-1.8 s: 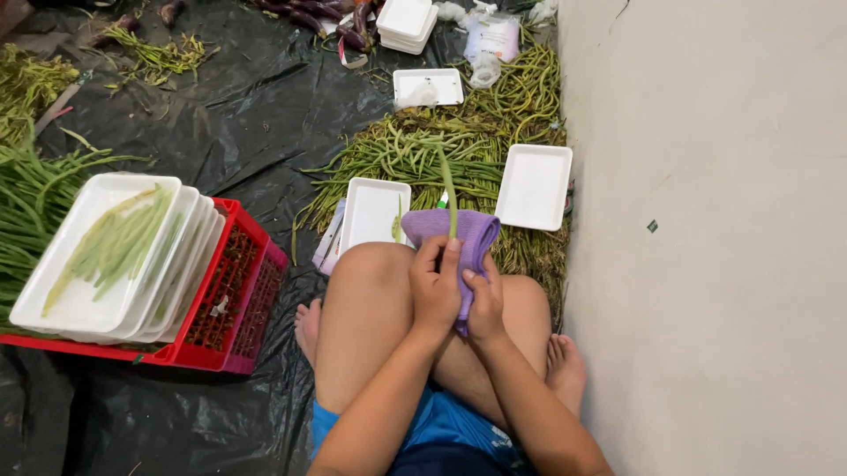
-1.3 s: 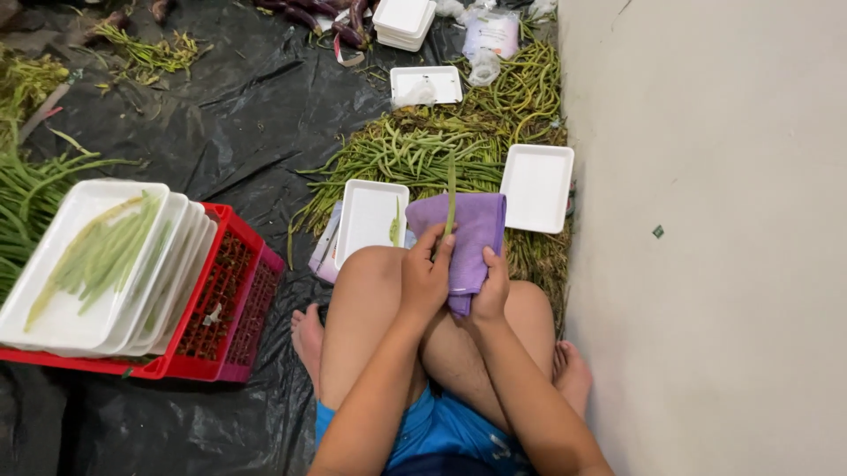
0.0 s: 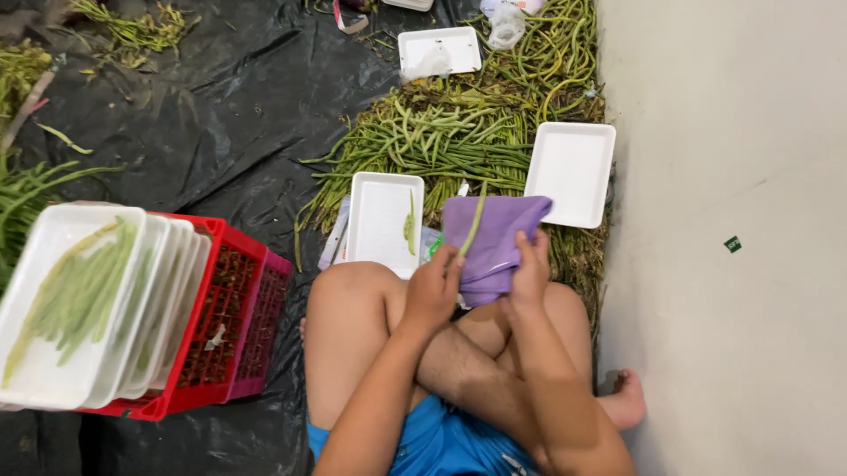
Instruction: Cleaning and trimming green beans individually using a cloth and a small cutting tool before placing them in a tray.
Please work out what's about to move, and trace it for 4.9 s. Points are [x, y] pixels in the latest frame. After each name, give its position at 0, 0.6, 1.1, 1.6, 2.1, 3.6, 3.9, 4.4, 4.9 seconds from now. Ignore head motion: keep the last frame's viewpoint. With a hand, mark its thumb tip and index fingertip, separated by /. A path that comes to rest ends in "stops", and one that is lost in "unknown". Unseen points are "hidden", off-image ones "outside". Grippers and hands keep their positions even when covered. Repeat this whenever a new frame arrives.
green bean: [474, 227] [483, 244] [491, 258] [463, 206] hidden [463, 211] [477, 222] [490, 247] [483, 228]
purple cloth: [492, 241] [471, 248] [493, 239] [504, 227] [467, 242] [461, 244] [462, 249] [483, 247] [539, 226]
left hand: [461, 261]/[464, 260] [469, 268]/[469, 268] [482, 266]/[480, 275] [449, 245]/[458, 247] [466, 259]/[468, 260] [452, 245]/[456, 247] [462, 255]/[462, 259] [479, 264]/[475, 271] [460, 258]/[466, 268]
right hand: [513, 229]/[519, 227] [487, 240]/[499, 238] [519, 224]/[531, 227] [528, 212]/[535, 209] [483, 237]/[495, 239] [461, 249]/[478, 248] [475, 243]/[490, 245] [509, 235]/[524, 240] [573, 219]/[581, 226]

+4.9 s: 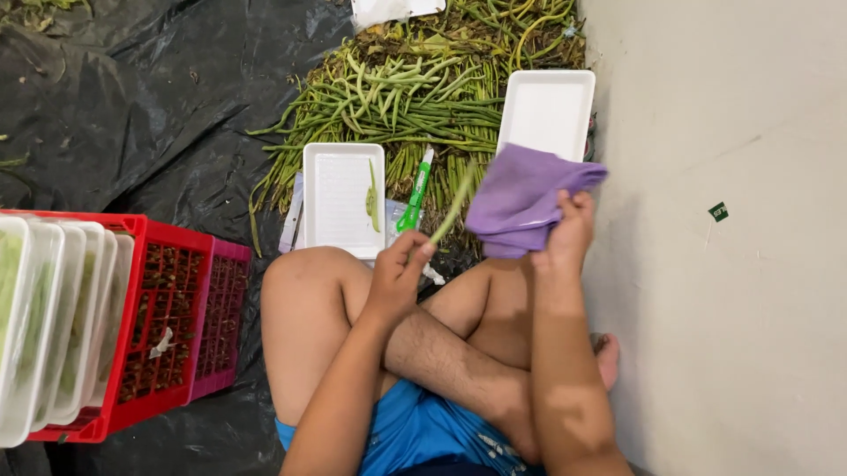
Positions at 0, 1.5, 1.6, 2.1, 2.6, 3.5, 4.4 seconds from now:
green bean: [455, 209] [473, 229] [480, 227] [434, 193] [451, 236] [479, 228] [450, 235]
purple cloth: [523, 198] [473, 211] [499, 200] [433, 228] [451, 227] [493, 200] [448, 225]
left hand: [430, 246]/[438, 255] [453, 255]/[451, 262] [449, 258]/[449, 264] [425, 234]/[431, 237] [445, 245]/[447, 249] [446, 258]/[448, 267] [445, 246]/[447, 252]
right hand: [561, 188]/[570, 196] [508, 198]/[523, 204] [535, 191]/[545, 198] [439, 230]/[458, 229] [470, 216]/[487, 220] [536, 192]/[546, 201] [467, 215]/[486, 219]

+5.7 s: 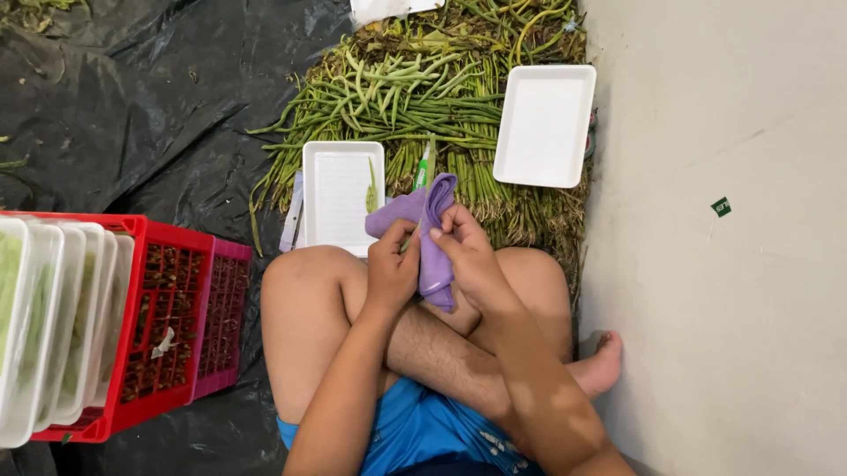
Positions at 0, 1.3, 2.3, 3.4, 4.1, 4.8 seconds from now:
green bean: [429, 192] [477, 226] [455, 233] [435, 191] [458, 229] [476, 232]
purple cloth: [427, 227] [505, 197] [452, 225] [436, 235] [451, 224] [483, 206]
left hand: [421, 233]/[427, 239] [446, 256]/[447, 265] [450, 248]/[451, 255] [424, 232]/[430, 239] [449, 250]/[451, 256] [452, 257]/[452, 266]
right hand: [429, 231]/[447, 231] [545, 190]/[556, 198] [477, 211]/[496, 217] [444, 225]/[460, 226] [480, 210]/[499, 215] [526, 193]/[542, 199]

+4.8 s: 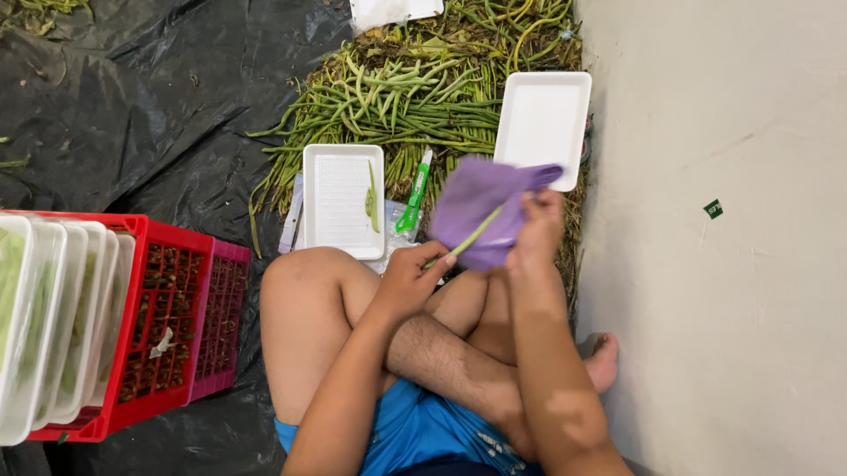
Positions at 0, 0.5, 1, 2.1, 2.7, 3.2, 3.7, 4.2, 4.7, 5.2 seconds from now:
green bean: [476, 233] [464, 232] [453, 232] [437, 193] [444, 238] [458, 232] [471, 232] [436, 196] [476, 225] [425, 190]
purple cloth: [483, 208] [434, 230] [449, 225] [457, 228] [444, 231] [453, 224] [470, 218] [442, 228] [472, 216] [432, 230]
left hand: [452, 258]/[452, 266] [431, 240]/[436, 242] [445, 246]/[453, 251] [426, 234]/[434, 243] [439, 246]/[447, 252] [448, 251]/[455, 258] [450, 259]/[454, 268] [431, 238]/[439, 251] [452, 265]/[454, 272] [419, 236]/[433, 244]
right hand: [526, 194]/[542, 199] [440, 231]/[456, 225] [473, 212]/[492, 216] [480, 208]/[497, 212] [462, 216]/[482, 218] [482, 206]/[502, 211] [507, 199]/[524, 185] [457, 214]/[466, 191] [499, 202]/[511, 180] [443, 222]/[448, 195]

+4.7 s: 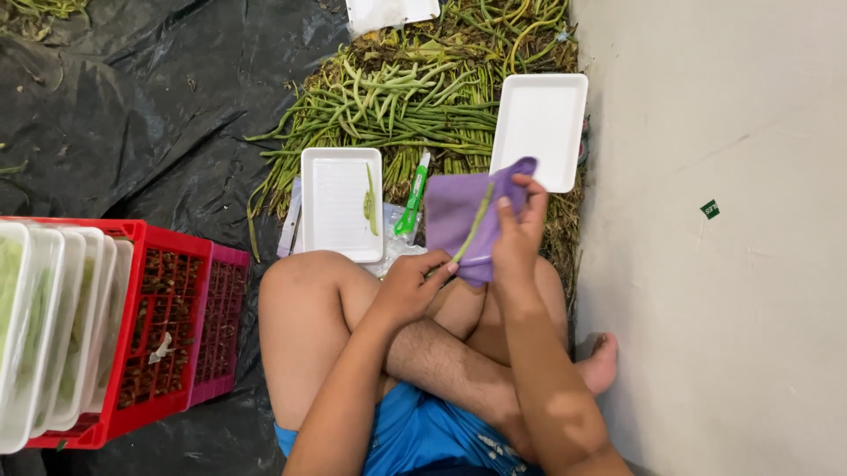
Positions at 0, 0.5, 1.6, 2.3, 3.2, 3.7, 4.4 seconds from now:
green bean: [475, 226] [425, 192] [459, 236] [478, 235] [454, 237] [469, 232] [436, 190]
purple cloth: [471, 217] [432, 232] [450, 228] [520, 202] [447, 228] [465, 219] [427, 237]
left hand: [452, 266]/[454, 273] [419, 238]/[432, 245] [450, 255]/[456, 264] [449, 267]/[452, 276] [447, 252]/[454, 263] [453, 255]/[458, 266] [408, 230]/[423, 254]
right hand: [498, 203]/[510, 182] [442, 223]/[448, 197] [476, 212]/[496, 194] [552, 188]/[576, 179] [477, 211]/[497, 196] [505, 199]/[527, 187] [439, 230]/[458, 199]

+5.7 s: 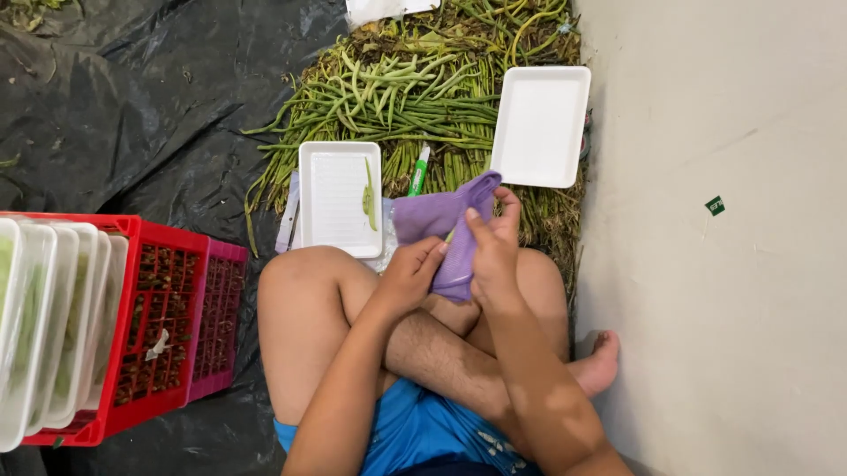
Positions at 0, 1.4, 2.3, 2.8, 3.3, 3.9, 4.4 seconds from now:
green bean: [451, 234] [449, 234] [445, 196] [417, 201] [388, 206] [344, 190] [338, 205]
purple cloth: [445, 227] [443, 228] [498, 202] [433, 230] [416, 234] [385, 267] [396, 322]
left hand: [446, 246]/[449, 268] [445, 244]/[446, 269] [433, 242]/[439, 262] [435, 244]/[439, 252] [398, 218]/[402, 216] [349, 195]/[357, 201] [339, 188]/[331, 199]
right hand: [470, 211]/[496, 192] [469, 212]/[491, 190] [542, 183]/[563, 171] [436, 222]/[458, 206] [421, 239]/[427, 228] [390, 253]/[394, 234] [381, 295]/[372, 280]

